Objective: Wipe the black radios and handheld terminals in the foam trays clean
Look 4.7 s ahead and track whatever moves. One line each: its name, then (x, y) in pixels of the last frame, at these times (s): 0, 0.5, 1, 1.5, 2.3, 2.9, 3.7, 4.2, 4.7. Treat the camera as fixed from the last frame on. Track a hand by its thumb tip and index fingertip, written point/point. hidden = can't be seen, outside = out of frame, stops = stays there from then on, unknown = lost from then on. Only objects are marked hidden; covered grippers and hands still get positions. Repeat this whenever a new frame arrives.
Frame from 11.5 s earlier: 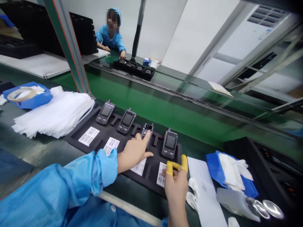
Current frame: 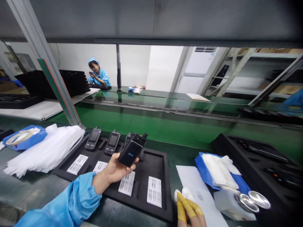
black handheld radio: (132, 150) (152, 148) (155, 149) (156, 148) (155, 152) stops
small white wipe: (178, 195) (180, 196) (179, 195) (251, 198) (157, 144) (158, 145) (159, 152) (155, 145) (153, 166)
left hand: (122, 153)/(134, 157) (152, 157)/(144, 146) (158, 163)/(154, 153) (157, 166)/(152, 159) (157, 203)/(153, 181) (157, 203)/(153, 181) (157, 202)/(154, 180) (157, 202)/(153, 181) (149, 194)/(145, 186)
right hand: (178, 204)/(178, 197) (182, 204)/(180, 195) (181, 203)/(180, 194) (266, 210)/(259, 200) (164, 147)/(158, 146) (164, 149)/(159, 149) (165, 156)/(161, 158) (161, 148)/(158, 150) (160, 168)/(153, 165)

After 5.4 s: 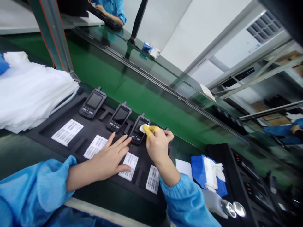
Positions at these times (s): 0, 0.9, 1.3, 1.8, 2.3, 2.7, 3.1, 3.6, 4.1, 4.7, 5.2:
small white wipe: (143, 128) (135, 126) (133, 132) (139, 135) (141, 124) (142, 131) (133, 148) (124, 112) (119, 108) (119, 110) (112, 132)
left hand: (131, 168)/(129, 151) (130, 168)/(129, 152) (131, 167)/(127, 154) (131, 165)/(127, 153) (130, 167)/(127, 154) (125, 156)/(124, 153) (101, 147)/(99, 145) (105, 150)/(104, 144) (105, 151)/(104, 144) (104, 149)/(105, 144) (102, 148)/(105, 143)
right hand: (151, 135)/(144, 132) (143, 131)/(137, 131) (141, 136)/(134, 132) (146, 142)/(139, 139) (147, 130)/(141, 128) (149, 139)/(142, 135) (143, 152)/(134, 148) (130, 118)/(125, 119) (125, 113)/(122, 115) (127, 115)/(124, 118) (119, 135)/(114, 135)

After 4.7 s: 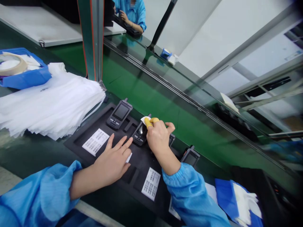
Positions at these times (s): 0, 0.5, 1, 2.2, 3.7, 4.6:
small white wipe: (145, 120) (137, 142) (136, 141) (118, 114) (109, 124) (118, 111)
left hand: (130, 161)/(130, 155) (128, 160)/(131, 154) (128, 160)/(131, 154) (108, 148)/(107, 141) (98, 140)/(104, 140) (93, 137)/(102, 135)
right hand: (153, 126)/(149, 129) (145, 147)/(138, 145) (141, 150)/(135, 150) (125, 118)/(121, 118) (116, 131)/(111, 131) (127, 118)/(120, 115)

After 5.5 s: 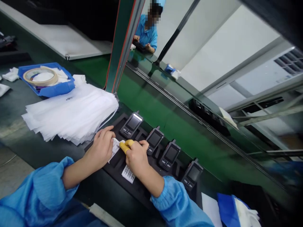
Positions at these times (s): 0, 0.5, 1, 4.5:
small white wipe: (121, 144) (210, 200) outside hidden
left hand: (112, 138)/(117, 139) (115, 142)/(117, 142) (135, 191)/(136, 180) outside
right hand: (131, 149)/(125, 148) (220, 215)/(213, 206) outside outside

